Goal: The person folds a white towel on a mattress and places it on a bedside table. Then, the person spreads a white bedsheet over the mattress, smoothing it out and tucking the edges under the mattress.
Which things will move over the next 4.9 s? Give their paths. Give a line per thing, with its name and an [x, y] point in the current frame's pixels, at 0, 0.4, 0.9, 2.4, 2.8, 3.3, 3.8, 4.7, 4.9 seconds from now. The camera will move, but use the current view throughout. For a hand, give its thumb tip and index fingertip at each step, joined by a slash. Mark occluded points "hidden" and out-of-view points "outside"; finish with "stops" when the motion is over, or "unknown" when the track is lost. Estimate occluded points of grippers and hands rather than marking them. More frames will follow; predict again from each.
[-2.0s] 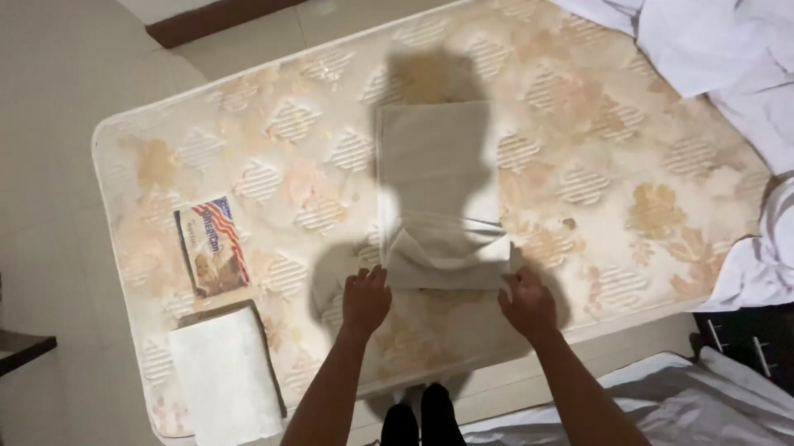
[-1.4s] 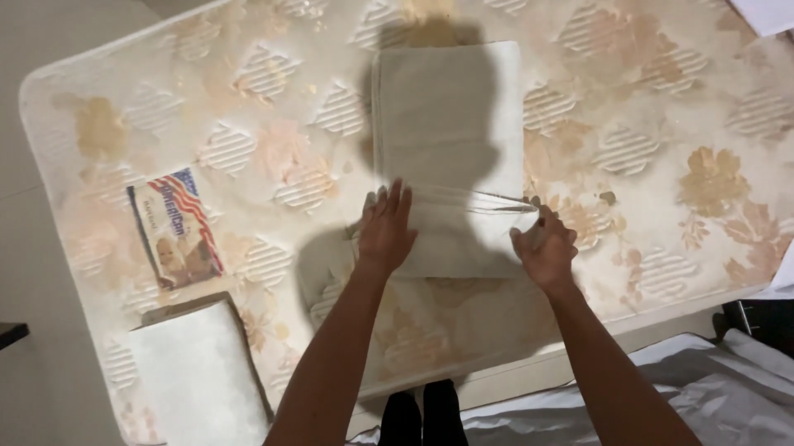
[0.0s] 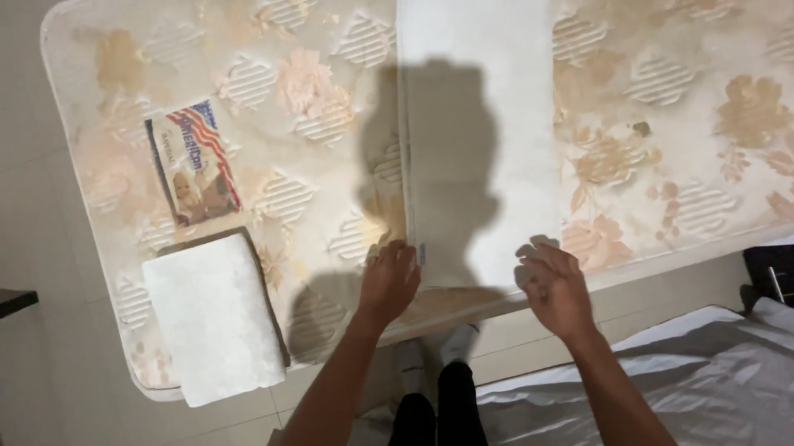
white towel: [479, 134] [499, 162] [513, 189] [524, 183] [523, 183] [529, 184] [533, 188] [518, 182] [514, 177]
left hand: [418, 267]/[412, 252] [412, 263]/[405, 231] [414, 254]/[415, 227] [420, 253]/[424, 224] [417, 253]/[422, 225] [416, 254]/[422, 225] [421, 255]/[427, 227] [420, 236]/[423, 208] [419, 230]/[419, 202]
right hand: [532, 282]/[523, 259] [460, 267]/[470, 242] [426, 232]/[455, 205] [440, 231]/[446, 219] [442, 194]/[460, 178] [459, 190]/[463, 182] [448, 190]/[451, 180] [423, 244]/[462, 207] [432, 259]/[449, 247]

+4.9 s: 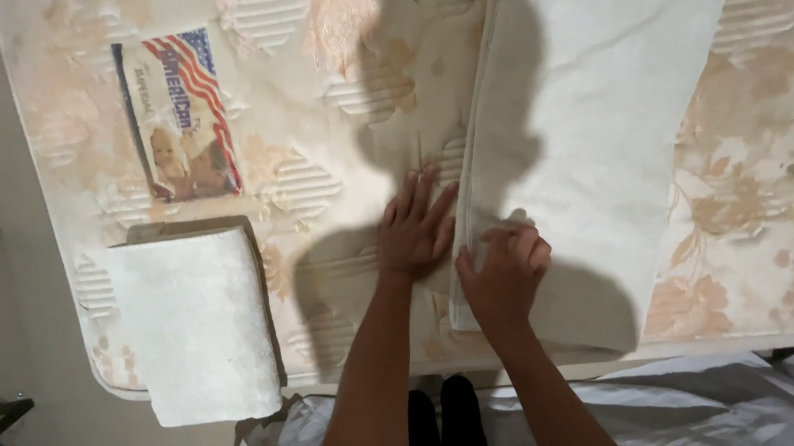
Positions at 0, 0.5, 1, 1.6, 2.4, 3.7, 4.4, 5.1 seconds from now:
white towel: [574, 151] [566, 143] [555, 132] [519, 112] [517, 112] [536, 119] [529, 137] [537, 149]
left hand: [450, 218]/[451, 183] [451, 211]/[451, 175] [446, 266]/[472, 240] [433, 284]/[444, 267] [431, 282]/[448, 257] [459, 278]/[462, 255] [448, 312]/[467, 273] [440, 256]/[500, 230]
right hand: [466, 253]/[488, 238] [461, 260]/[466, 253] [545, 303]/[547, 261] [589, 288]/[589, 252] [589, 274]/[597, 241] [626, 269]/[630, 248] [616, 295]/[607, 254] [635, 257]/[582, 233]

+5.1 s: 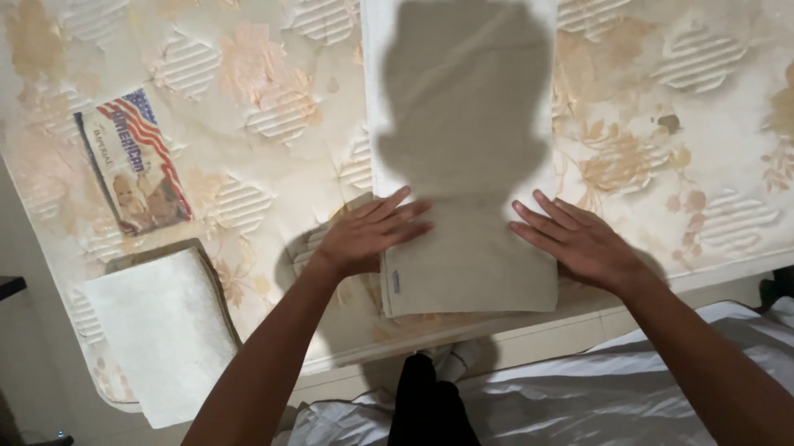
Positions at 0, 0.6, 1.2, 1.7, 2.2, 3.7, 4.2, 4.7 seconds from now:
white towel: [463, 142] [454, 134] [447, 103] [450, 111] [456, 119] [468, 127] [467, 124] [464, 104]
left hand: [378, 247]/[431, 220] [360, 256]/[405, 221] [383, 177]/[373, 194] [380, 206]/[378, 223] [395, 180]/[384, 183] [472, 222]/[440, 163] [449, 238]/[430, 178] [413, 229]/[408, 190]
right hand: [565, 245]/[510, 222] [550, 262]/[519, 216] [531, 164]/[549, 188] [540, 171]/[542, 188] [530, 162]/[551, 178] [506, 205]/[530, 153] [512, 214]/[531, 155] [543, 221]/[536, 179]

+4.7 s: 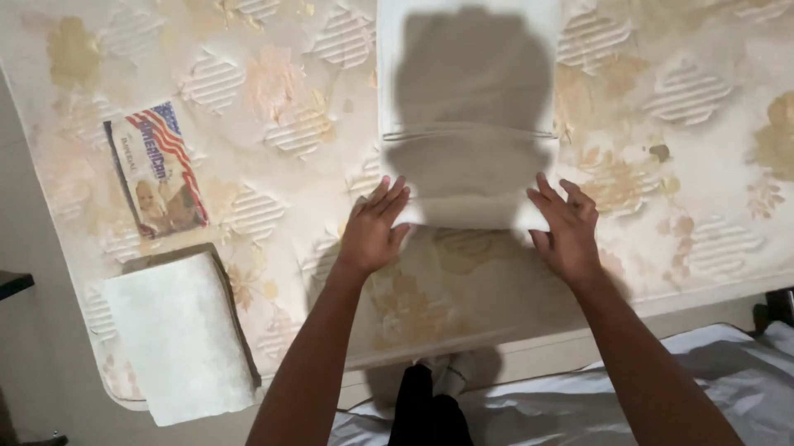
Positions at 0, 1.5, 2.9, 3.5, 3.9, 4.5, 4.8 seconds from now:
white towel: [469, 114] [473, 178] [472, 185] [462, 194] [461, 197] [463, 226] [466, 227]
left hand: [407, 230]/[406, 191] [374, 243]/[406, 218] [405, 196]/[393, 179] [405, 199]/[390, 166] [444, 198]/[428, 152] [448, 224]/[433, 182] [454, 225]/[439, 182]
right hand: [533, 236]/[531, 194] [569, 266]/[534, 227] [542, 203]/[565, 201] [512, 199]/[546, 160] [466, 196]/[491, 150] [468, 222]/[489, 184] [474, 225]/[495, 187]

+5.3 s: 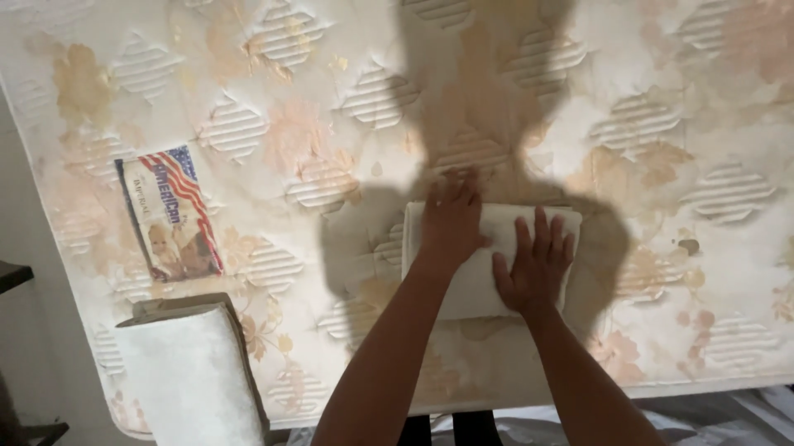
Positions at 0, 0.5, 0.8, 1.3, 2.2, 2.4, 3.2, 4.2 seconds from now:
white towel: [491, 260] [486, 252] [492, 260] [515, 262] [548, 414] outside outside outside
left hand: [486, 245]/[477, 188] [480, 237]/[472, 207] [477, 259]/[478, 252] [478, 278]/[489, 249] [484, 393]/[525, 374] [488, 434]/[528, 420] outside outside
right hand: [497, 252]/[521, 218] [491, 249]/[516, 212] [511, 275]/[523, 225] [544, 280]/[537, 235] outside/[644, 432] outside outside outside

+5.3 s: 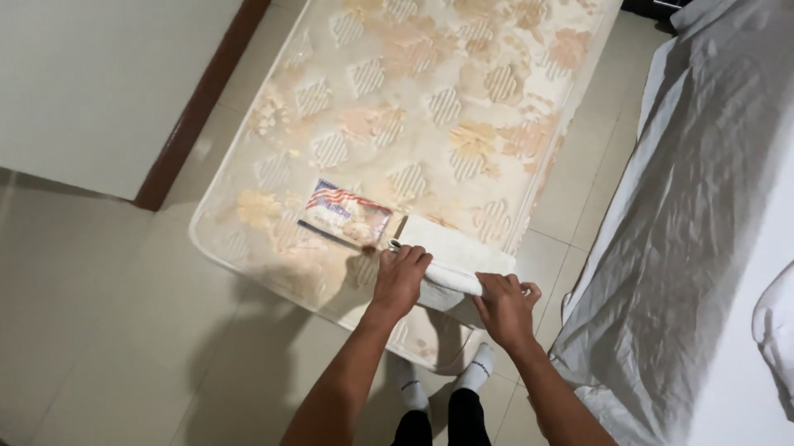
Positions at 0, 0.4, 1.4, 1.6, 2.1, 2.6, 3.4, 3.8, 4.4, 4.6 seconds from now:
white towel: [448, 284] [448, 297] [446, 308] [446, 312] [447, 301] [443, 293] [420, 274] stops
left hand: [413, 275]/[430, 261] [419, 267]/[434, 252] [411, 299]/[428, 285] [406, 300]/[425, 284] [414, 277]/[430, 270] [418, 264]/[432, 254] [419, 275]/[419, 246] stops
right hand: [474, 300]/[479, 277] [471, 291]/[477, 275] [472, 341]/[477, 315] [470, 344]/[475, 317] [474, 321]/[477, 299] [466, 295]/[472, 276] [424, 286]/[441, 264] [426, 286]/[442, 265] [426, 293]/[442, 272] [425, 293]/[442, 271]

